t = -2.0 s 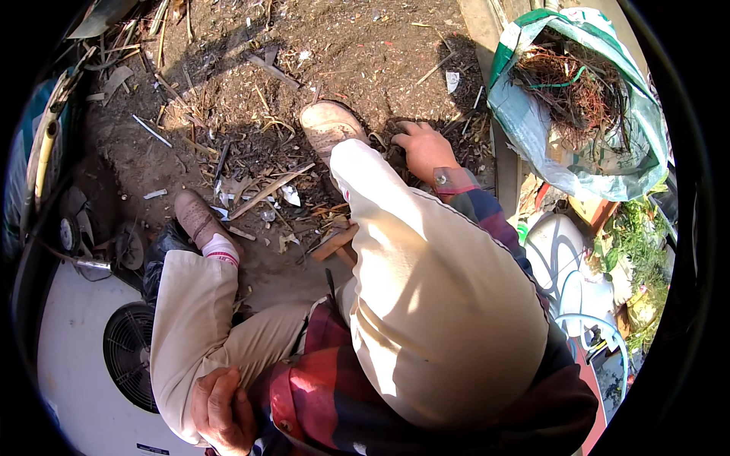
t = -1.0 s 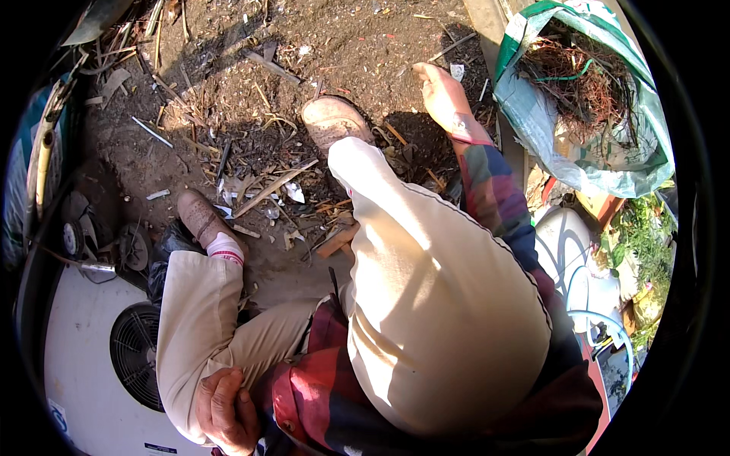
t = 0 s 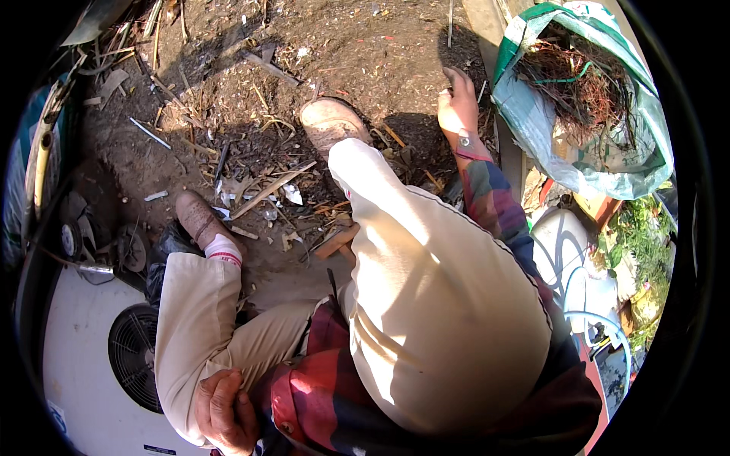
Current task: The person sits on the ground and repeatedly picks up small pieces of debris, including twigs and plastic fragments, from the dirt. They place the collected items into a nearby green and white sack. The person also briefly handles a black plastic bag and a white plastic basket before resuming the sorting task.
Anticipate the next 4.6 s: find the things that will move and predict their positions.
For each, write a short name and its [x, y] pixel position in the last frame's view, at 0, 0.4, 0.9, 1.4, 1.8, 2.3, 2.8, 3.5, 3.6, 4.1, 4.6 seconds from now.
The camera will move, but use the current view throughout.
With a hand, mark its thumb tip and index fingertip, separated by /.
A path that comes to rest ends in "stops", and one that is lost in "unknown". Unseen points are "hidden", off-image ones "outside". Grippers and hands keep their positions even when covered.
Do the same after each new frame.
left hand: [233, 387]/[233, 373] [241, 392]/[236, 379] [236, 391]/[229, 379] [236, 394]/[229, 381] [238, 391]/[231, 380] [236, 393]/[230, 379] [240, 392]/[231, 381] [234, 394]/[229, 381] [235, 394]/[230, 384] [237, 395]/[229, 384] [241, 400]/[233, 390]
right hand: [446, 91]/[446, 69] [315, 100]/[298, 71] [338, 67]/[335, 57] [440, 55]/[450, 57] [455, 73]/[462, 75] [394, 137]/[400, 135] [421, 52]/[430, 58] [410, 46]/[417, 48] [421, 39]/[427, 43] [298, 94]/[309, 85] [338, 83]/[348, 85]

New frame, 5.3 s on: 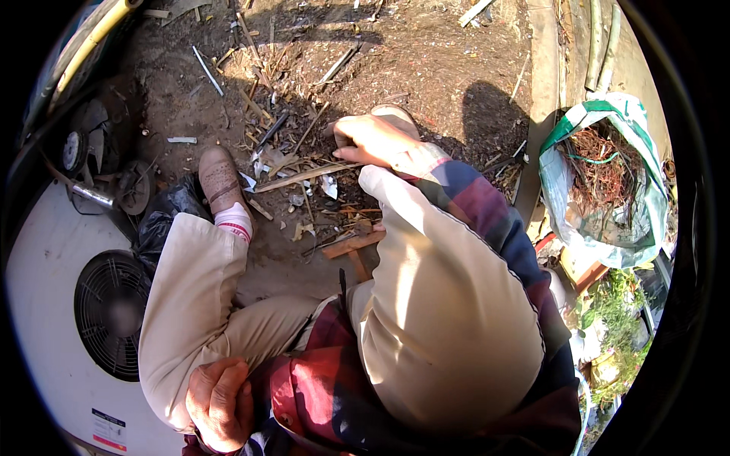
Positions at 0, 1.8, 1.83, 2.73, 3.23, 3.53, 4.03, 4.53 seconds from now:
right hand: [341, 152]/[349, 142] [425, 69]/[430, 64] [425, 69]/[430, 64] [421, 66]/[425, 64] [427, 92]/[427, 85] [423, 91]/[424, 85] [461, 100]/[460, 94] [430, 89]/[432, 85]

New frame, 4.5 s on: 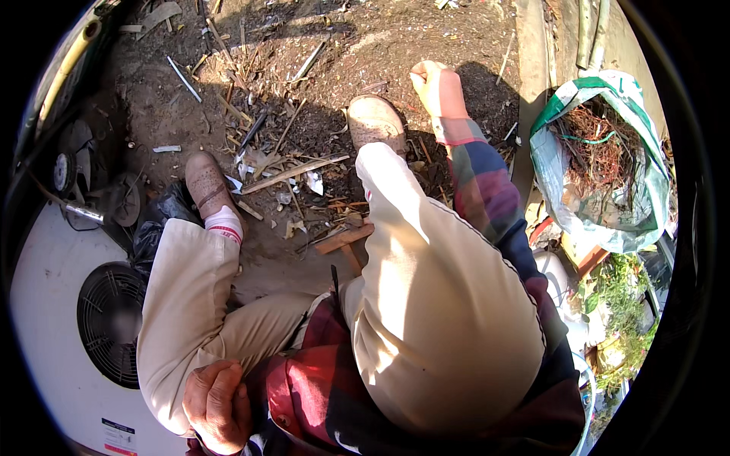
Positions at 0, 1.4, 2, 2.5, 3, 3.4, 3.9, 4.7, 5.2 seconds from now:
flat gray wood strip: [308, 62] [308, 62] [308, 62] [308, 62] [308, 62] [308, 62] [290, 68] [274, 82] [274, 82]
left hand: [237, 384]/[231, 368] [238, 386]/[234, 373] [248, 392]/[236, 376] [256, 399]/[246, 387] [252, 396]/[241, 385] [236, 393]/[225, 381] [238, 396]/[224, 385] [232, 392]/[219, 380] [233, 393]/[219, 380]
right hand: [414, 76]/[416, 71] [411, 75]/[414, 73] [437, 80]/[439, 77] [619, 152]/[623, 146] [395, 96]/[383, 81] [357, 76]/[339, 60] [352, 73]/[326, 53] [306, 98]/[296, 89] [332, 85]/[335, 86]

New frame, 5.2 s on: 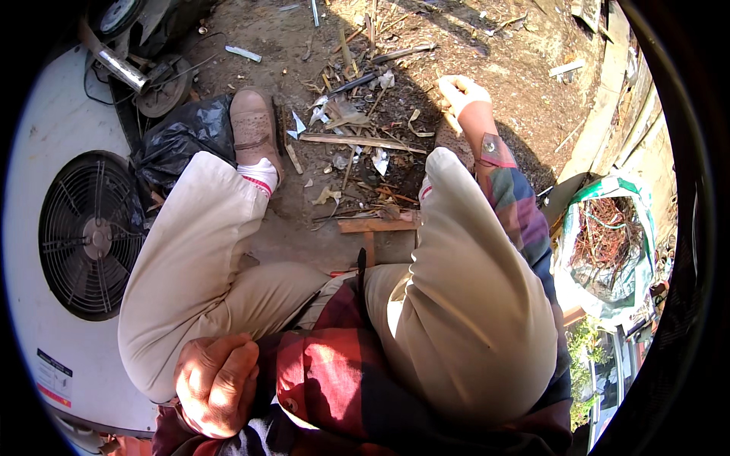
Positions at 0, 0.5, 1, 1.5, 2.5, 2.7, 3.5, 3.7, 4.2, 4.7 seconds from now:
small wooden stool: [380, 225] [380, 225] [380, 225] [380, 225] [380, 225] [380, 225] [380, 225] [380, 225] [382, 227] [362, 206]
left hand: [252, 365]/[250, 346] [267, 373]/[268, 357] [275, 376]/[277, 362] [272, 373]/[271, 355] [251, 359]/[258, 332] [243, 335]/[244, 309] [253, 303]/[255, 290] [354, 269]/[354, 255] [368, 264]/[362, 263] [356, 260]/[343, 258]
right hand: [439, 84]/[437, 86] [637, 217]/[631, 206] [612, 172]/[596, 155] [476, 106]/[475, 90] [449, 137]/[447, 122] [440, 137]/[438, 122] [484, 230]/[486, 219] [486, 236]/[489, 227] [467, 232]/[467, 225] [454, 232]/[454, 226]

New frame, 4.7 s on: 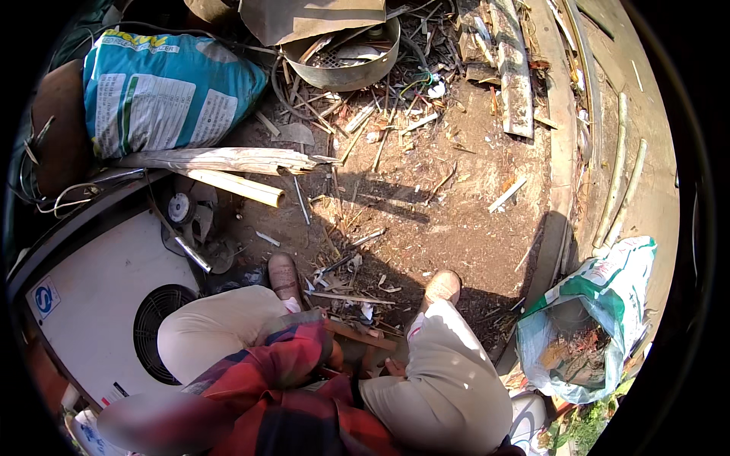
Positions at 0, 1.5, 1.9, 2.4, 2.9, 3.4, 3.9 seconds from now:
round perforated basket: [341, 57] [341, 57] [341, 57] [333, 58] [345, 62] [380, 128] [398, 164]
small wooden stool: [362, 336] hidden hidden [348, 327] stops
left hand: [358, 374]/[350, 372] outside outside [267, 411]/[275, 393] [250, 387]/[257, 353] [273, 406]/[275, 380] [285, 408]/[288, 382]
right hand: [441, 350]/[443, 344] [547, 433]/[564, 414] [459, 262]/[466, 226] [384, 95]/[374, 73] [359, 95]/[377, 87] [413, 185]/[429, 177] [418, 212]/[418, 202]

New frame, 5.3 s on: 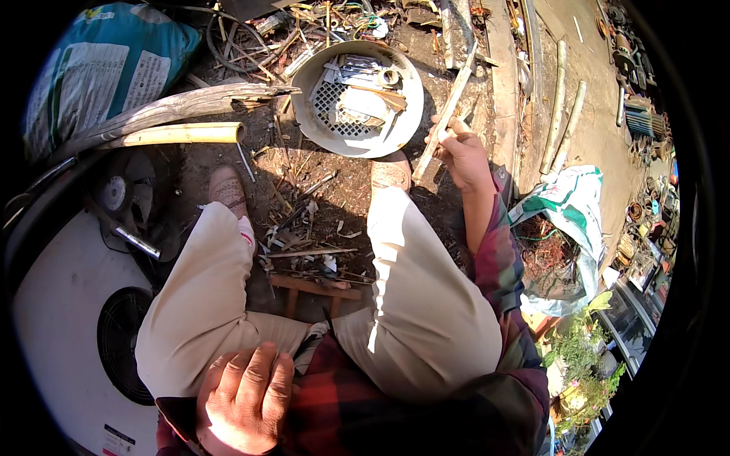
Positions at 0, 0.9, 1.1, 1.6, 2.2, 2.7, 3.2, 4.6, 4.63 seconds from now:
long whitish strip: [446, 112] [264, 261] [186, 253] [176, 307] [207, 315] [177, 281] [178, 280] hidden hidden
black plastic bag: hidden [187, 296] [187, 296] [187, 296] [187, 296] [187, 296] [187, 296] [179, 366] [174, 373]
left hand: [290, 391]/[283, 360] [214, 409]/[188, 424] [171, 389]/[162, 386] [178, 349]/[176, 346] [219, 337]/[214, 336] [179, 305]/[174, 304] [181, 297]/[177, 298] [162, 373]/[151, 363] [162, 379]/[149, 370]
right hand: [437, 132]/[431, 118] [267, 438]/[213, 430] outside [325, 309]/[196, 337] [459, 209]/[363, 197] [512, 215]/[464, 185] [447, 285]/[389, 292] [447, 195]/[369, 175] [438, 192]/[360, 172]

